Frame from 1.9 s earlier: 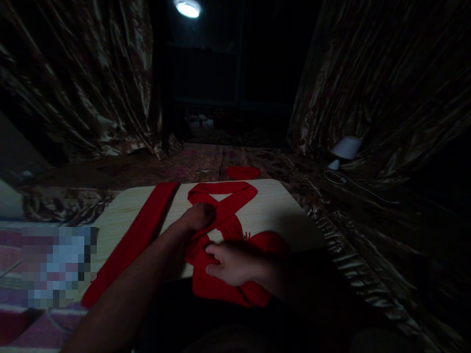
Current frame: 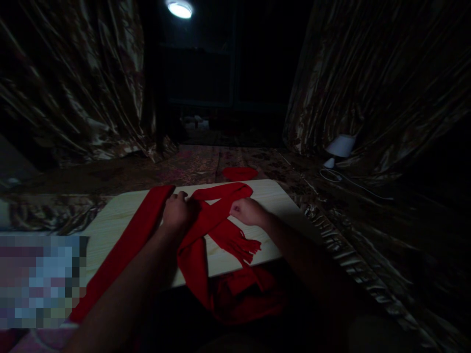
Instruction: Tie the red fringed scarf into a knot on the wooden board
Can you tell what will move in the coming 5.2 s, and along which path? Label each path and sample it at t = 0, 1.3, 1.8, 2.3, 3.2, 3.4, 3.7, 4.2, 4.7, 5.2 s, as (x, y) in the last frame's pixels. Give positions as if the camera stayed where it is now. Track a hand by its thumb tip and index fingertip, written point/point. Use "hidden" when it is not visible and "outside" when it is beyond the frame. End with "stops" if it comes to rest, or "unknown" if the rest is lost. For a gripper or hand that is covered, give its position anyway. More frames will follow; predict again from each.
left hand: (195, 202)/(187, 196) (193, 192)/(190, 190) (191, 192)/(192, 186) (196, 197)/(197, 189) (198, 201)/(188, 195) (197, 201)/(187, 194) (197, 201)/(185, 193) (195, 202)/(186, 199) (210, 219)/(208, 219) (205, 215)/(203, 214)
right hand: (231, 213)/(232, 215) (238, 200)/(234, 196) (243, 192)/(239, 179) unknown

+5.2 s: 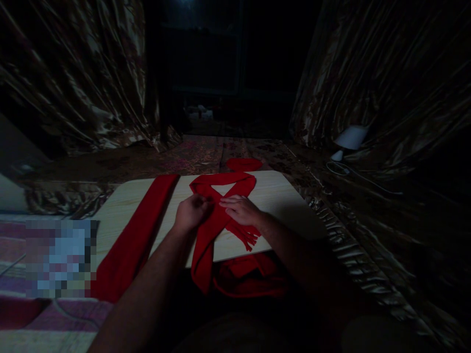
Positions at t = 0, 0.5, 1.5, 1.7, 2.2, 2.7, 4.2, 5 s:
red fringed scarf: (218, 213) (222, 216) (227, 203) (227, 205) (226, 203) (226, 200) (232, 194) (226, 190)
left hand: (210, 204)/(208, 203) (217, 216)/(222, 214) (227, 215)/(228, 215) (226, 213)/(227, 213) (226, 199)/(222, 199) (225, 189)/(222, 189) (218, 189)/(217, 188) (220, 193)/(219, 192)
right hand: (226, 210)/(218, 206) (228, 209)/(221, 205) (232, 214)/(232, 214) (227, 225)/(229, 227) (216, 221)/(218, 221) (222, 208)/(222, 210) (295, 189)/(293, 191) (229, 194)/(226, 186)

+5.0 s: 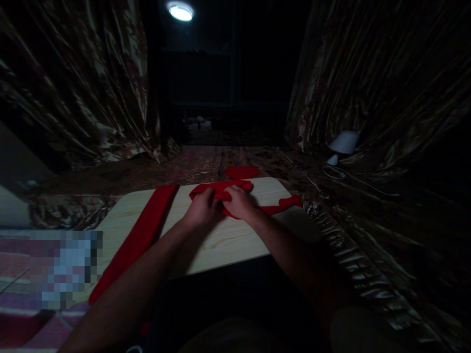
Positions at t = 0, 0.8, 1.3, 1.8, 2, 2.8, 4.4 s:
red fringed scarf: (223, 198) (227, 213) (225, 213) (224, 213) (222, 214) (226, 213) (229, 213)
left hand: (217, 201)/(216, 200) (215, 231)/(218, 227) (211, 230)/(217, 227) (208, 211)/(208, 205) (210, 212)/(211, 216) (212, 204)/(212, 202) (217, 208)/(207, 195)
right hand: (226, 202)/(223, 194) (241, 217)/(240, 215) (232, 225)/(231, 223) (234, 213)/(235, 217) (230, 214)/(233, 221) (234, 207)/(236, 203) (234, 194)/(236, 183)

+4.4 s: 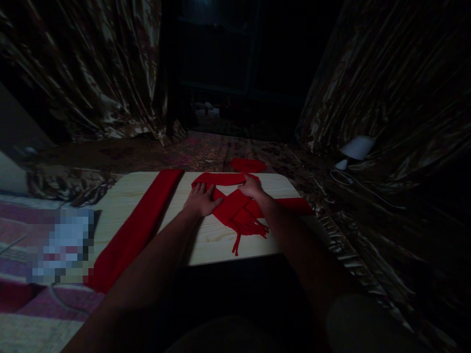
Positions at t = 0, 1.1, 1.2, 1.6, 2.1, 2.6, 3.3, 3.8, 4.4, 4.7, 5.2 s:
left hand: (222, 199)/(213, 184) (230, 205)/(232, 192) (232, 209)/(235, 197) stops
right hand: (241, 187)/(243, 176) (242, 204)/(246, 202) (240, 205)/(245, 202) (242, 212)/(240, 200) (246, 210)/(239, 200) (242, 206)/(239, 200) (256, 213)/(251, 209) (234, 229)/(233, 221) (243, 214)/(235, 213) (239, 217)/(235, 215) (251, 207)/(241, 204)

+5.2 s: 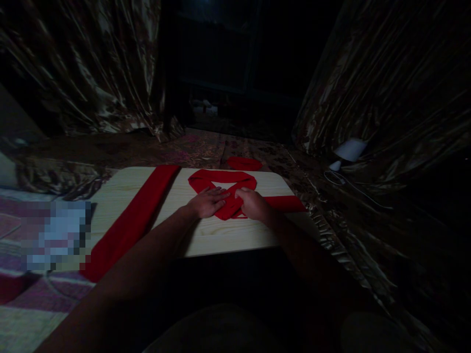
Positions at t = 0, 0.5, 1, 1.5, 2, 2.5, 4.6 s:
left hand: (225, 202)/(230, 194) (224, 202)/(229, 194) (223, 202)/(230, 195) (224, 203)/(229, 193) (234, 215)/(241, 205) (229, 216)/(241, 206) (233, 218)/(241, 203)
right hand: (245, 203)/(235, 200) (241, 213)/(237, 206) (240, 223)/(236, 213) (253, 211)/(255, 213) (244, 214)/(239, 212) (242, 217)/(237, 217) (299, 177)/(304, 178)

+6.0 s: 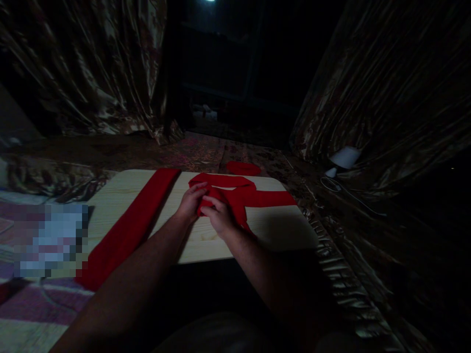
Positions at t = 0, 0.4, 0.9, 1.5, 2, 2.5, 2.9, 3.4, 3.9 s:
red fringed scarf: (230, 200) (233, 200) (226, 199) (218, 205) (215, 214) (217, 213) (217, 213) (215, 212) (225, 215)
left hand: (207, 191)/(207, 184) (195, 191)/(196, 182) (192, 191)/(194, 188) (195, 184)/(200, 183) (188, 180)/(196, 186) (201, 187)/(203, 192) (212, 201)/(208, 198) (206, 204)/(206, 199) (218, 213)/(221, 212)
right hand: (201, 208)/(201, 197) (211, 201)/(222, 185) (270, 182)/(270, 182) (202, 242)/(190, 228) (215, 288)/(187, 303) (254, 294)/(224, 286) (223, 283)/(194, 281) (221, 284)/(190, 278) (218, 296)/(190, 289)

